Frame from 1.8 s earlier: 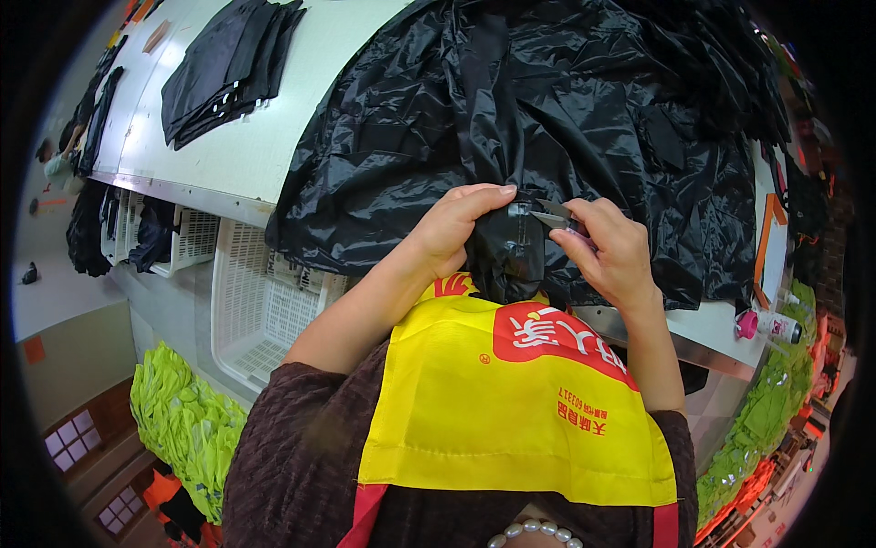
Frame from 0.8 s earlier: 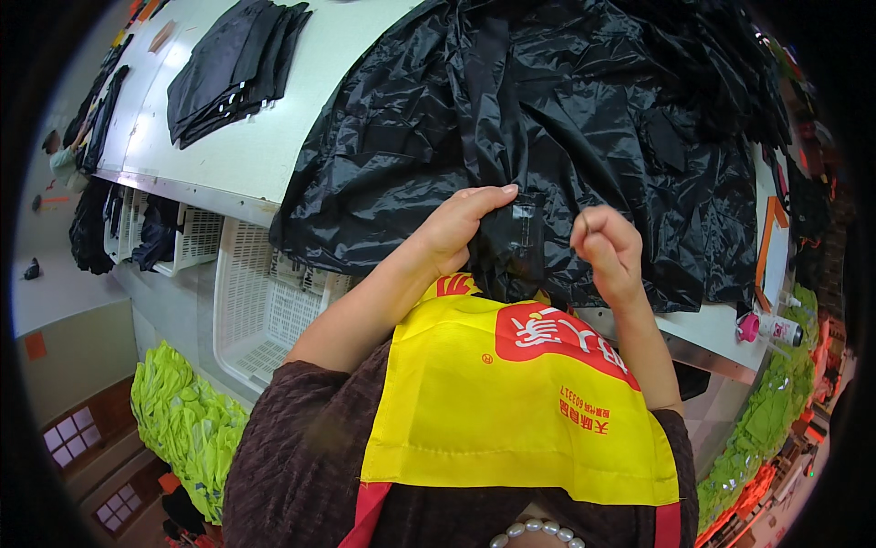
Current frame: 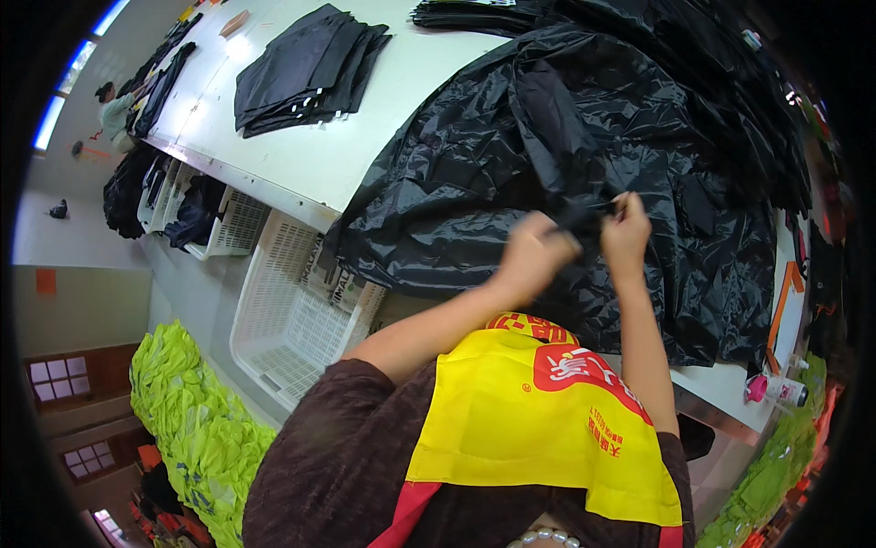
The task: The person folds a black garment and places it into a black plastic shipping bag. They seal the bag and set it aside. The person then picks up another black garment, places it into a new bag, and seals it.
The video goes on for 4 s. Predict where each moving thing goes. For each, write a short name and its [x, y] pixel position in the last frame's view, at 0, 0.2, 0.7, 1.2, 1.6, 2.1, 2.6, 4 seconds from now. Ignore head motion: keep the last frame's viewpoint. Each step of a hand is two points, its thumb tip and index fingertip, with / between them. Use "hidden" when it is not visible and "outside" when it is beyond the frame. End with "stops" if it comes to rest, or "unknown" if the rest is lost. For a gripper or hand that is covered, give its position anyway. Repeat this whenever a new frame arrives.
black rain jacket: [561, 192] [567, 188] [630, 202] [636, 225] [644, 232] [594, 220] [591, 211] [599, 174]
pink thread snips: [616, 208] [635, 218] [634, 266] [648, 297] [655, 316] [662, 334] [649, 312] [765, 159]
left hand: [567, 248]/[564, 236] [574, 288]/[576, 270] [505, 277]/[508, 273] [558, 231]/[570, 180] [540, 227]/[545, 227] [507, 175]/[510, 153] [655, 156]/[655, 162] [493, 112]/[485, 71]
right hand: [594, 217]/[602, 217] [610, 225]/[617, 224] [615, 271]/[624, 268] [690, 321]/[699, 319] [632, 330]/[637, 324] [658, 333]/[649, 337] [643, 307]/[642, 294] [753, 161]/[761, 149]

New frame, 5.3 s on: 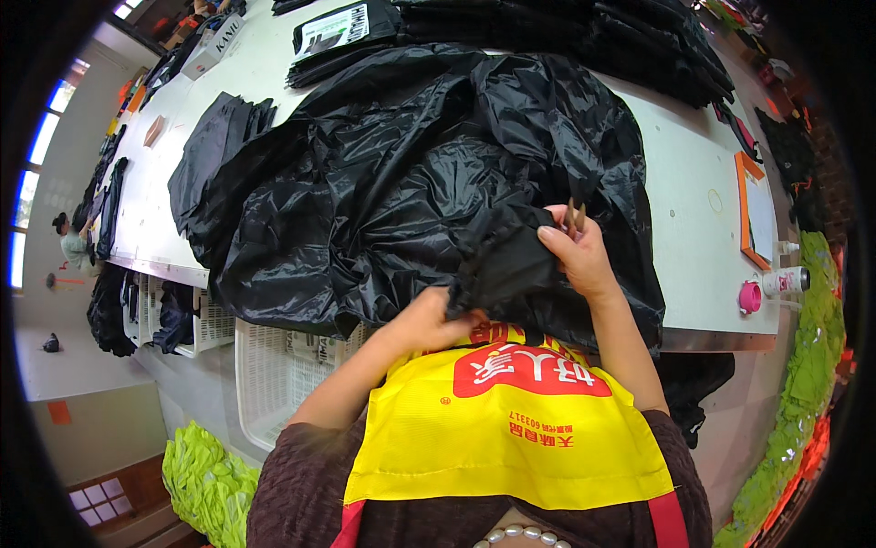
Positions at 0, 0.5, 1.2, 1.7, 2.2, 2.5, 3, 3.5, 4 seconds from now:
black rain jacket: [424, 192] [443, 203] [450, 207] [444, 191] [448, 197] [451, 195] [451, 200] [449, 202] [526, 217]
pink thread snips: [575, 221] [587, 260] [610, 252] [623, 247] [620, 291] [594, 280] [630, 243] [659, 241] [615, 254]
left hand: [477, 322]/[484, 314] [518, 259]/[529, 245] [563, 310]/[571, 304] [527, 240]/[544, 241] [514, 238]/[540, 243] [517, 241]/[540, 245] [537, 263]/[558, 263] [506, 219]/[538, 228] [544, 298]/[539, 241]
right hand: [539, 232]/[539, 221] [555, 276]/[551, 259] [630, 261]/[614, 270] [605, 236]/[592, 238] [578, 301]/[594, 270] [553, 270]/[556, 239] [582, 248]/[579, 239] [626, 236]/[614, 235] [576, 247]/[566, 233]

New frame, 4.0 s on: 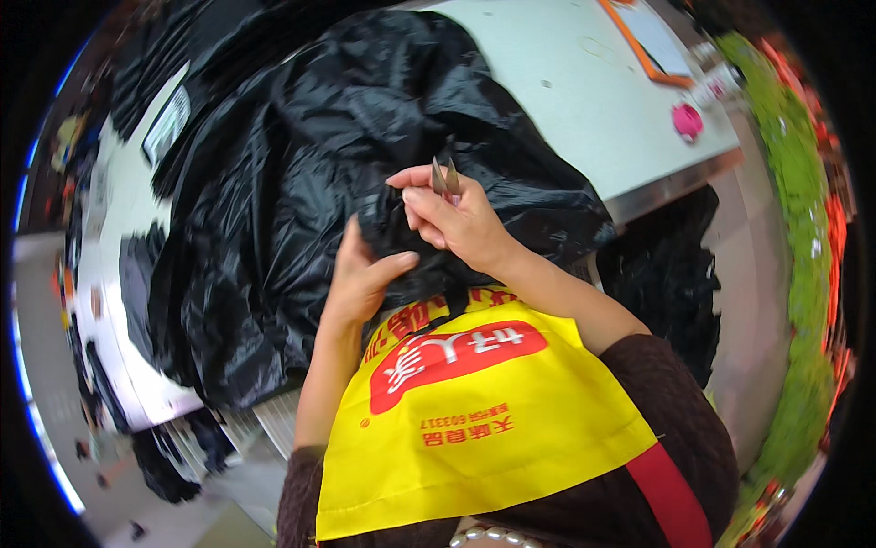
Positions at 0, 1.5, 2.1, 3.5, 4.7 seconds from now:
black rain jacket: [356, 199] [319, 173] [314, 177] [268, 339] [228, 280]
pink thread snips: [445, 182] [625, 102] stops
left hand: [416, 264]/[389, 209] [401, 222]/[388, 203] [393, 272]/[385, 230] [356, 421]/[350, 414] unknown
right hand: [413, 197]/[400, 188] [442, 233]/[424, 192] [461, 172]/[426, 144] [260, 199]/[249, 203] outside

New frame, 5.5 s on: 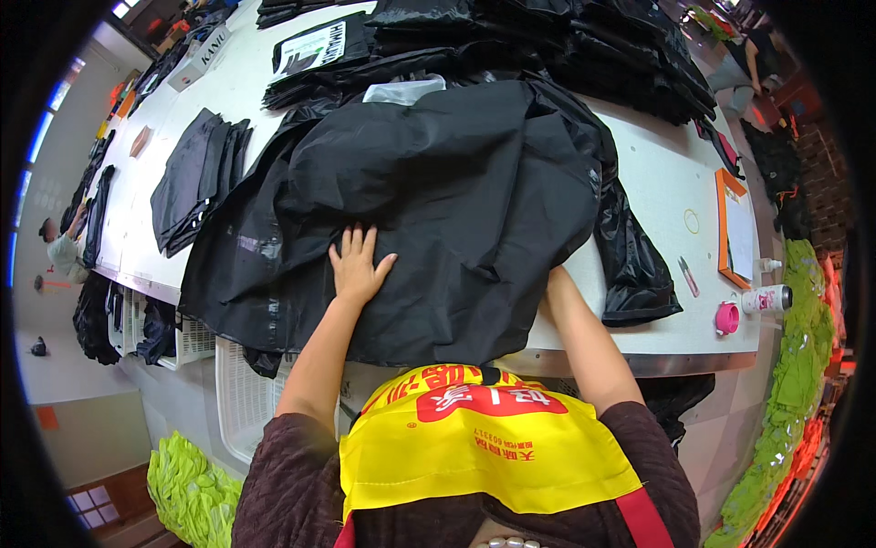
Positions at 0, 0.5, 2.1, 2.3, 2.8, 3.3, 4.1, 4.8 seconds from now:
black rain jacket: [424, 219] [397, 222] [390, 238] [404, 238] [402, 240] [402, 246] [395, 245] [394, 233]
left hand: [393, 256]/[372, 227] [401, 257]/[381, 226] [330, 353]/[339, 349] [333, 346]/[344, 337] [440, 290]/[444, 295] [434, 279]/[438, 286] [451, 303]/[453, 321] [468, 285]/[449, 304]
right hand: [524, 223]/[507, 224] [611, 233]/[596, 228] [428, 266]/[427, 263] [480, 260]/[474, 261] [452, 280]/[457, 249] [427, 343]/[458, 292] [465, 345]/[457, 327] [450, 347]/[453, 339]

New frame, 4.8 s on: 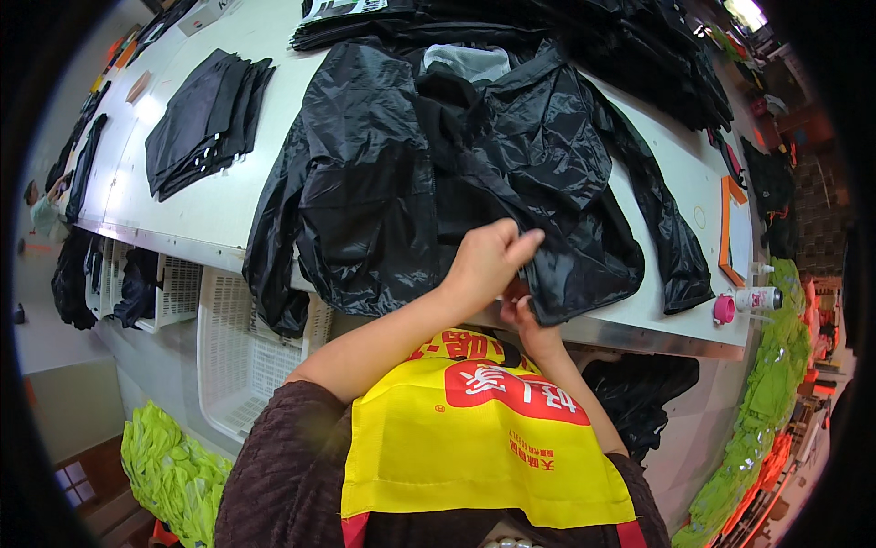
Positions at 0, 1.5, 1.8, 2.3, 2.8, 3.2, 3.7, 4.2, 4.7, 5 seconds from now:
black rain jacket: [458, 178] [423, 202] [430, 195] [434, 198] [439, 198] [439, 200] [444, 194] [442, 196] [454, 194] [443, 168]
left hand: [536, 237]/[510, 256] [436, 359]/[432, 345] [401, 260]/[428, 265] [455, 271]/[467, 270] [470, 280]/[484, 280] [477, 280]/[492, 287] [482, 292]/[492, 296] [474, 289]/[484, 294] [450, 302]/[456, 309] [350, 251]/[347, 254]
right hand: [505, 301]/[505, 294] [464, 244]/[460, 243] [468, 262]/[467, 256] [490, 279]/[489, 266] [500, 282]/[499, 277] [506, 276]/[509, 263] [503, 280]/[500, 278] [503, 289]/[491, 265] [524, 220]/[528, 202] [673, 276]/[689, 251]

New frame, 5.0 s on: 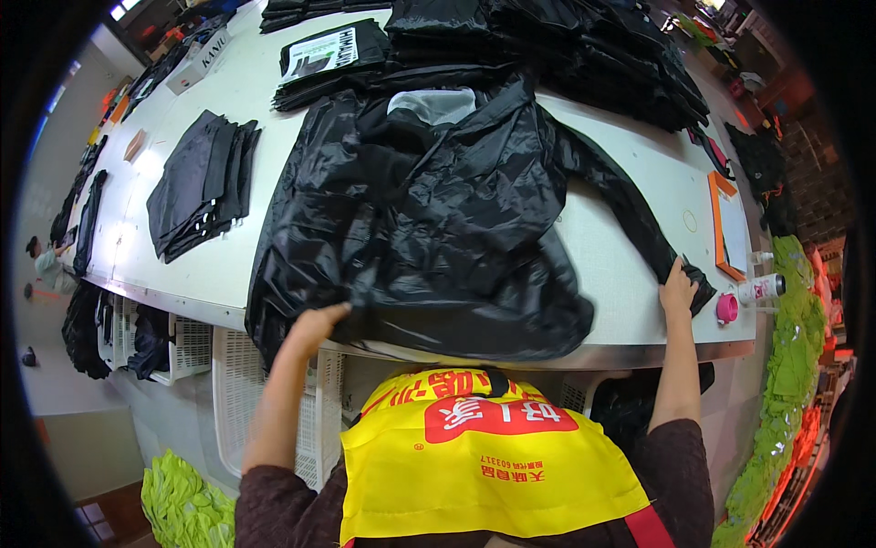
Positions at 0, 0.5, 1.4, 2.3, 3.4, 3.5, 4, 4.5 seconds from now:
black rain jacket: [424, 219] [425, 262] [459, 235] [450, 218] [384, 233] [376, 237] [442, 229] [461, 224]
left hand: [346, 308]/[344, 310] [262, 246]/[258, 239] [265, 300]/[260, 299] [270, 269]/[272, 270] [268, 315]/[267, 284] [266, 318]/[266, 284] [269, 304]/[283, 278] [264, 303]/[280, 282]
right hand: [668, 285]/[679, 257] [630, 443]/[639, 427] [662, 191]/[666, 186] [550, 82]/[552, 66] [436, 276]/[432, 257] [378, 262]/[382, 252] [323, 283]/[342, 277] [330, 263]/[342, 259]

